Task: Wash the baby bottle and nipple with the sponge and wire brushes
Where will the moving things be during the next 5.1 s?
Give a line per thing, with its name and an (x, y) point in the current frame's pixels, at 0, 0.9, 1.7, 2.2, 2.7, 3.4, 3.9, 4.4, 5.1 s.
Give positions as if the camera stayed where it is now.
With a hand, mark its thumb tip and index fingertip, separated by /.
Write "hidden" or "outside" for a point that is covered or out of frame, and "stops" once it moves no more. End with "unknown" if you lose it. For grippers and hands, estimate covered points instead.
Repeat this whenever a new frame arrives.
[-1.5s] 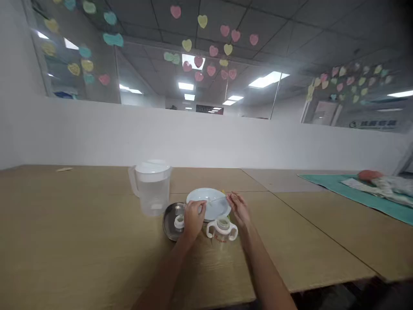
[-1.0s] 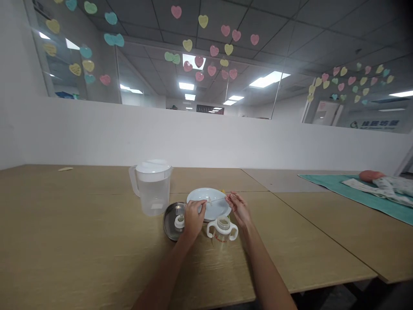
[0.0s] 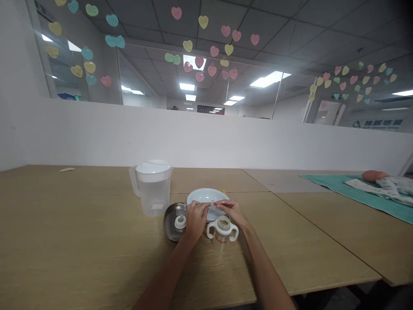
clear silicone nipple: (212, 205) (213, 206) (215, 205) (214, 204) (214, 203) (208, 199) (203, 206) (201, 191) (213, 200)
thin wire brush: (216, 203) (219, 204) (219, 202) (223, 200) (229, 201) (229, 204) (225, 206) (223, 205) hidden
left hand: (208, 207)/(212, 206) (209, 208)/(211, 206) (211, 207)/(213, 206) (212, 206)/(215, 204) (211, 207)/(215, 203) (203, 198)/(205, 196) (200, 206)/(205, 206) (202, 196)/(203, 193) (216, 203)/(217, 201)
right hand: (217, 207)/(216, 204) (230, 204)/(221, 199) (218, 205)/(219, 205) (228, 195)/(227, 200) (241, 194)/(240, 198) (251, 197)/(247, 202) (246, 195)/(243, 200) (250, 195)/(246, 201) (246, 195)/(243, 201)

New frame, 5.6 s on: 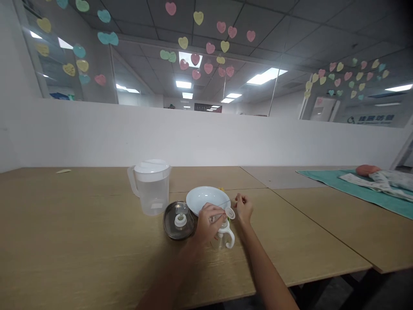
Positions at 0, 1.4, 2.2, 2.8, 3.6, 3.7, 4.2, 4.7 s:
clear silicone nipple: (230, 213) (202, 201) (220, 197) (224, 195) (231, 192) (231, 192) (236, 195) (227, 204)
white screw collar ring: (181, 220) (208, 201) (222, 200) (225, 197) (232, 198) (234, 198) (233, 202) (223, 212)
left hand: (227, 215)/(230, 216) (203, 198)/(201, 196) (216, 204)/(212, 199) (213, 203)/(218, 196) (229, 220)/(230, 212) (228, 220)/(225, 211) (225, 219)/(219, 216) (226, 220)/(218, 213)
right hand: (239, 193)/(237, 199) (226, 193)/(226, 189) (220, 198)/(217, 194) (223, 196)/(223, 192) (231, 195)/(231, 189) (235, 195)/(235, 188) (238, 203)/(238, 195) (230, 211)/(228, 204)

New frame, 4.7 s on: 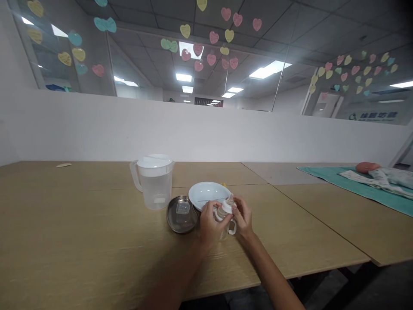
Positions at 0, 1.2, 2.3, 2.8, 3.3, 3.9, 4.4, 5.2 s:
clear silicone nipple: (230, 199) (225, 204) stops
left hand: (229, 215)/(221, 208) (233, 220)/(218, 196) (230, 217)/(219, 195) (232, 218)/(219, 196) (224, 214)/(220, 197) (226, 214)/(222, 199) (230, 215)/(219, 196) (227, 214)/(219, 194)
right hand: (233, 206)/(231, 199) (232, 204)/(228, 199) (229, 210)/(226, 203) (232, 204)/(227, 205) (226, 220)/(221, 214) (230, 219)/(226, 216) (237, 212)/(233, 208) (229, 216)/(227, 212)

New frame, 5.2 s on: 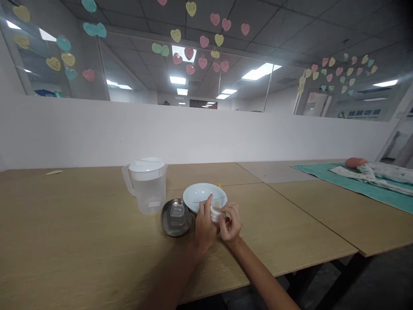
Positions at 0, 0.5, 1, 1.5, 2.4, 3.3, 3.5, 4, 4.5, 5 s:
clear plastic bottle cap: (177, 212) (177, 212) (177, 212) (177, 212) hidden (207, 198) (206, 200) (209, 203) stops
right hand: (221, 217)/(220, 214) (219, 212)/(214, 203) (213, 212)/(216, 207) (214, 214)/(217, 208) (217, 214)/(217, 206) (216, 214)/(215, 205) stops

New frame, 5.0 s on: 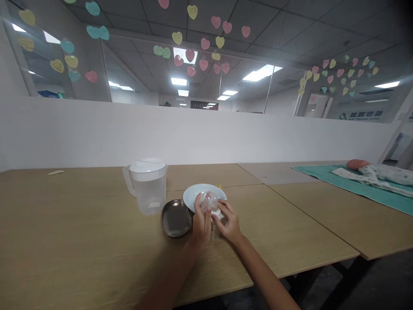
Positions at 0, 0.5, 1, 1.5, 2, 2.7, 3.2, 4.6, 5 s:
clear plastic bottle cap: (210, 201) (216, 204) (216, 205) (216, 207) (215, 207) (216, 207) (220, 208) (232, 202) (229, 198)
left hand: (208, 208)/(202, 194) (214, 211)/(210, 197) (212, 212)/(212, 200) (215, 215)/(213, 205) (216, 216)/(212, 209) (216, 218)/(209, 199) (220, 222)/(218, 204) stops
right hand: (214, 215)/(213, 204) (214, 215)/(211, 206) (218, 215)/(218, 197) (219, 215)/(216, 203) (219, 216)/(216, 207) (224, 213)/(224, 198) (220, 214)/(223, 200) (225, 209)/(240, 196) (226, 204)/(230, 192)

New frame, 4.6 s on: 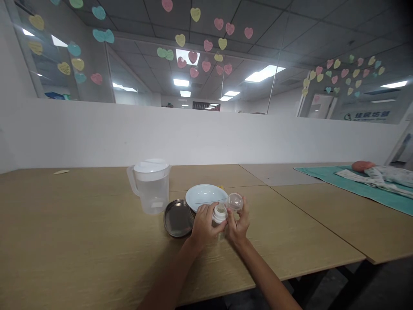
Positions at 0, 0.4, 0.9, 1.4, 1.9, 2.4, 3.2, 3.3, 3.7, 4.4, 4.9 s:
clear plastic bottle cap: (235, 202) (232, 199) (219, 200) (206, 200) stops
right hand: (229, 210)/(244, 197) (230, 205)/(233, 193) (227, 206)/(220, 199) (221, 214)/(219, 207) (224, 212)/(219, 208) (216, 215)/(219, 203) (220, 216)/(220, 204) (220, 216)/(220, 204) (223, 215)/(221, 203) (226, 210)/(221, 207) (228, 209)/(220, 207)

